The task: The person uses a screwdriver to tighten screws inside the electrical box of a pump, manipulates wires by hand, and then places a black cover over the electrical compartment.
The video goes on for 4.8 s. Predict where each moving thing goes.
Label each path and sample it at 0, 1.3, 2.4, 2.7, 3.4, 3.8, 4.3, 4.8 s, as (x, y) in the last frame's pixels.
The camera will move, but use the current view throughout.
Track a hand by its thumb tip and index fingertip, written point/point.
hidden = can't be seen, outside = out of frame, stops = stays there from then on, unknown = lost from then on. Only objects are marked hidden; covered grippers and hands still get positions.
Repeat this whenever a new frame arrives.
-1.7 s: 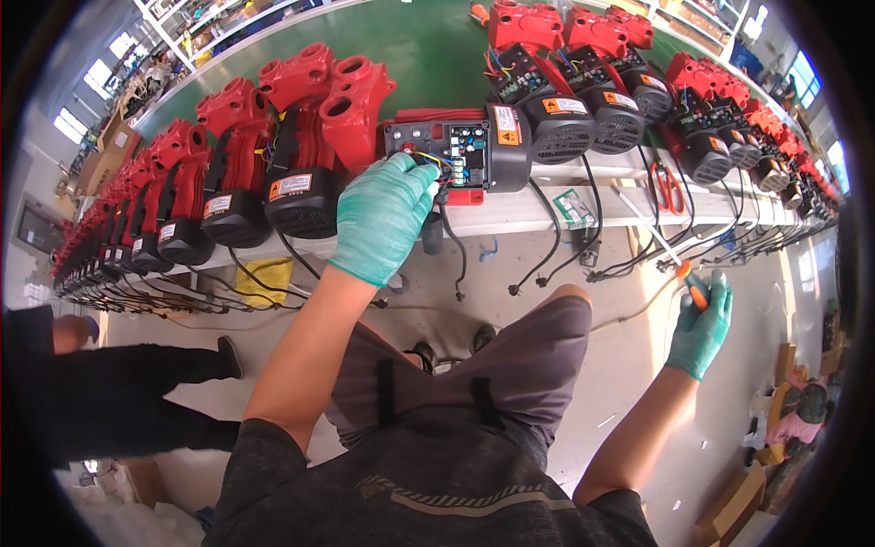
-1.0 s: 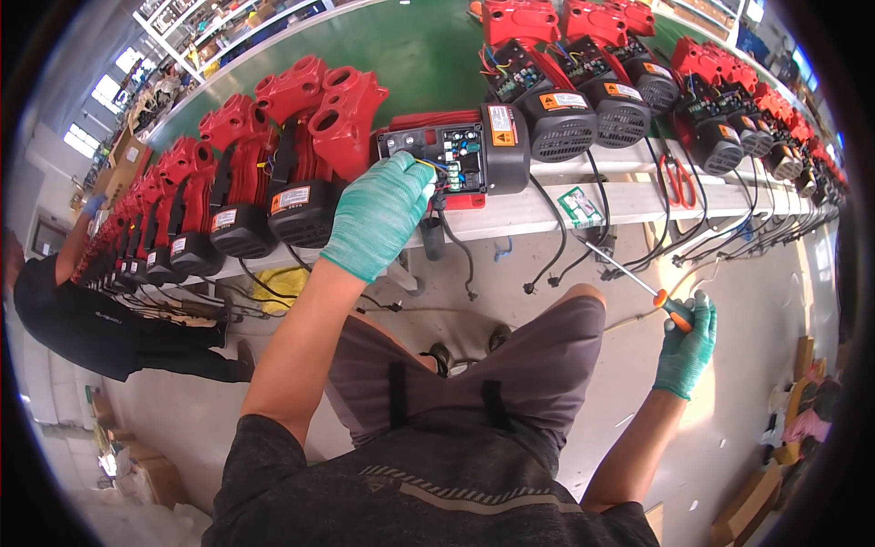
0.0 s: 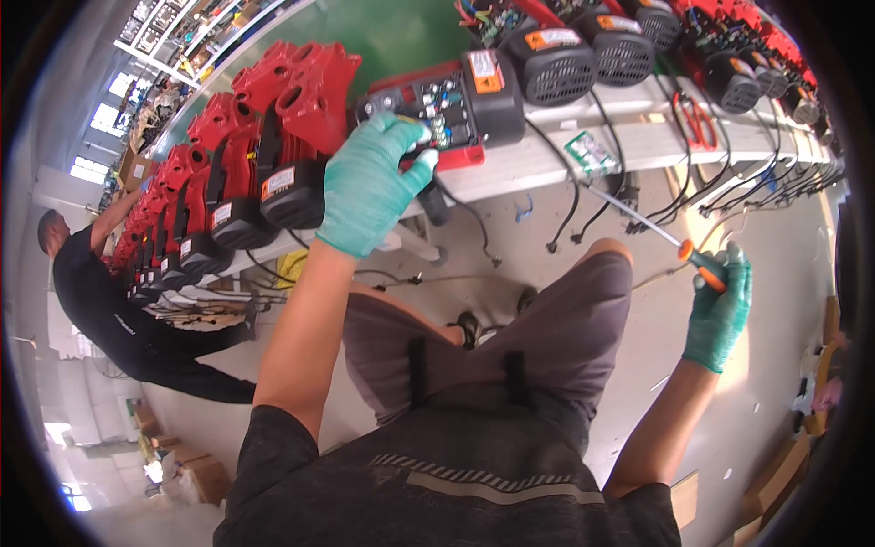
screwdriver with orange and black handle: (686, 252) (660, 267) (650, 221) (643, 210) (598, 246) (621, 225) (566, 175) (553, 181)
left hand: (424, 154)/(423, 131) (435, 143)/(429, 130) (441, 144)/(440, 133) (441, 147)/(438, 131) (485, 252)/(490, 216) (467, 223)/(461, 180) (446, 156)/(431, 132) (463, 146)/(435, 131)
right hand: (737, 252)/(728, 242) (719, 249)/(710, 242) (737, 219)/(731, 195) (742, 207)/(735, 179) (696, 216)/(687, 195) (704, 233)/(716, 215) (625, 218)/(668, 189) (603, 235)/(645, 212)

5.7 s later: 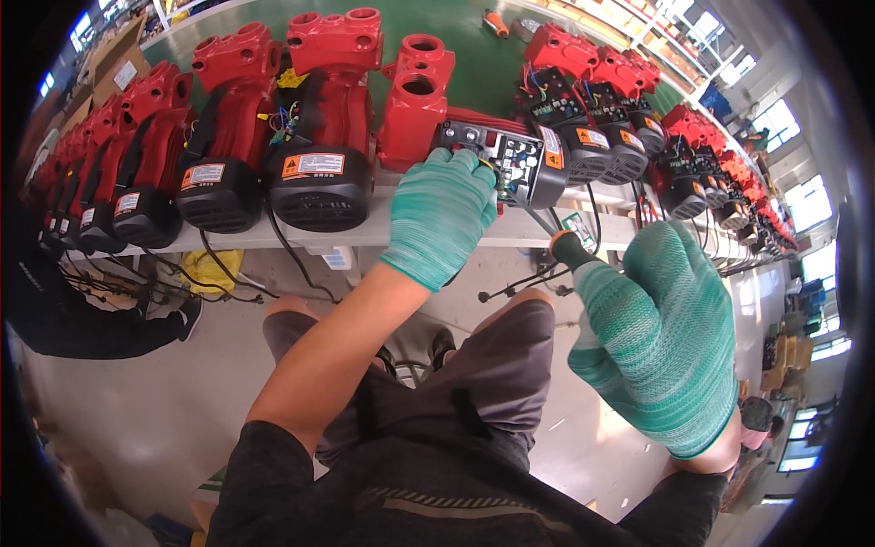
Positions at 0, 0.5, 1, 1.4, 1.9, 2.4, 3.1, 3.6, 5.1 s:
screwdriver with orange and black handle: (563, 243) (575, 254) (569, 262) (575, 260) (571, 260) (567, 262) (693, 273) (632, 215) (625, 206)
left hand: (488, 192)/(479, 179) (491, 197)/(482, 182) (483, 193)/(473, 180) (475, 195)/(467, 182) (473, 193)/(468, 183) (472, 192)/(468, 183) (470, 192)/(468, 180) (468, 194)/(466, 181) (449, 194)/(454, 181)
right hand: (604, 305)/(590, 269) (590, 337)/(603, 283) (591, 329)/(606, 293) (603, 331)/(620, 285) (597, 331)/(609, 291) (597, 330)/(602, 300) (722, 294)/(723, 290) (637, 235)/(645, 218) (484, 208)/(482, 191)

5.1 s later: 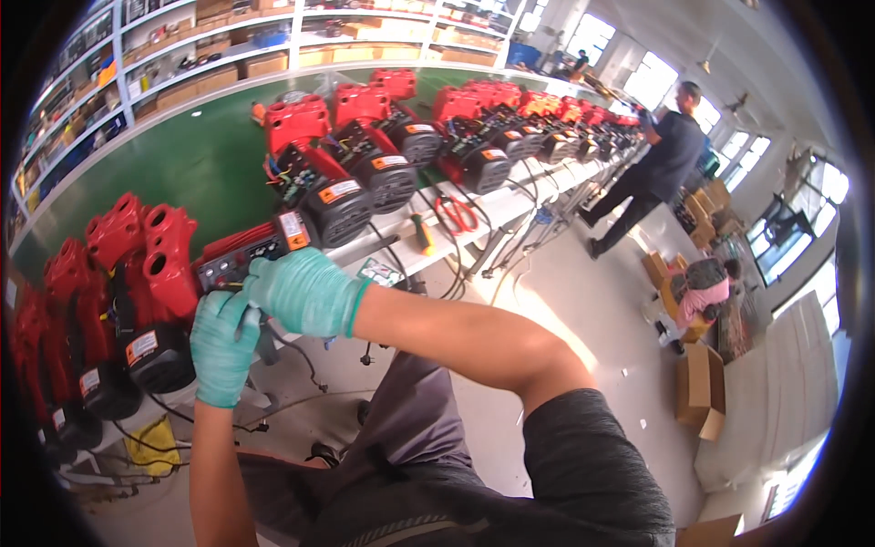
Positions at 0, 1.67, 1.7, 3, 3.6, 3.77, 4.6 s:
left hand: (251, 312)/(248, 300) (276, 303)/(274, 296) (275, 304)/(274, 297) (264, 306)/(262, 291) (267, 307)/(265, 291) (266, 307)/(264, 292) (262, 301)/(261, 290)
right hand: (279, 309)/(272, 296) (286, 295)/(289, 289) (283, 295)/(285, 290) (292, 296)/(286, 286) (293, 291)/(280, 274) (294, 291)/(285, 282) (302, 289)/(299, 278)

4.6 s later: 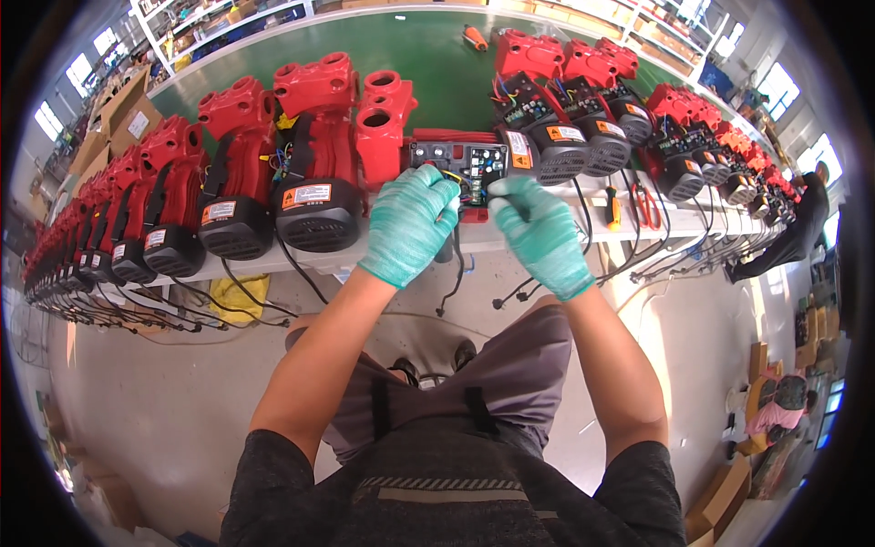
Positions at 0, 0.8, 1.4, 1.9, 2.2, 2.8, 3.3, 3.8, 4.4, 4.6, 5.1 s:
screwdriver with orange and black handle: (610, 191) (628, 199) (644, 277) (560, 255) (563, 259) (521, 256) (527, 260) (535, 259) (541, 255) stops
right hand: (498, 207)/(498, 196) (626, 211)/(632, 203) (676, 323)/(723, 299) (584, 291)/(623, 279) (584, 297)/(626, 283) (541, 294)/(557, 278) (542, 307)/(552, 290) (544, 311)/(556, 290) (542, 305)/(562, 286) (542, 307)/(561, 288) (546, 305)/(565, 293)

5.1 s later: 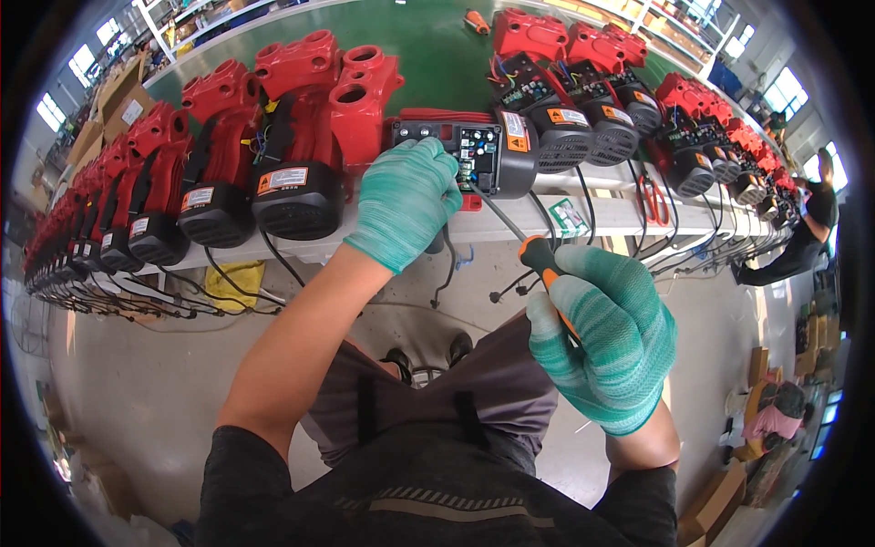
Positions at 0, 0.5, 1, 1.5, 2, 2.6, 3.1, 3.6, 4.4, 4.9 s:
screwdriver with orange and black handle: (533, 249) (535, 249) (536, 247) (530, 250) (504, 235) (497, 239) (500, 236) (497, 238) (495, 228) (492, 243)
left hand: (445, 185)/(445, 180) (446, 191)/(447, 184) (444, 186)/(445, 181) (453, 187)/(448, 183) (460, 192)/(457, 182) (462, 194)/(465, 179) stops
right hand: (538, 305)/(559, 293) (539, 317)/(548, 287) (540, 317)/(546, 285) (541, 317)/(543, 289) (566, 323)/(519, 302) (545, 330)/(515, 292) (556, 326)/(547, 275) (547, 318)/(521, 282) (539, 318)/(535, 246) (549, 318)/(518, 257)

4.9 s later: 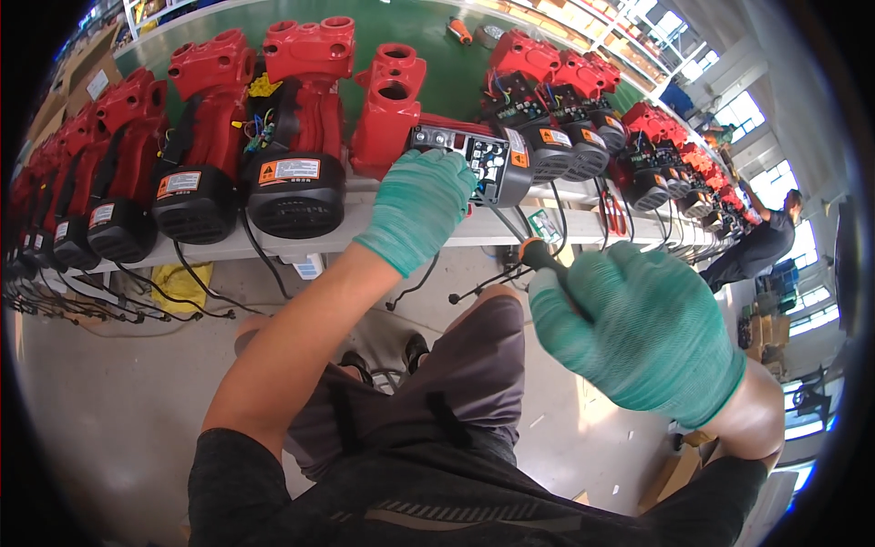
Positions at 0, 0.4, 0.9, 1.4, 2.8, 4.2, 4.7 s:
screwdriver with orange and black handle: (532, 250) (524, 256) (530, 255) (535, 251) (538, 234) (571, 321) (606, 294)
left hand: (454, 201)/(461, 185) (456, 200)/(462, 186) (457, 200)/(461, 186) (456, 199)/(460, 187) (455, 200)/(457, 185) (438, 195)/(446, 176) (423, 246)/(424, 210)
right hand: (574, 312)/(563, 263) (560, 313)/(556, 268) (566, 296)/(567, 278) (566, 311)/(573, 291) (557, 264)/(539, 268) (588, 356)/(572, 345) (607, 330)/(596, 312)

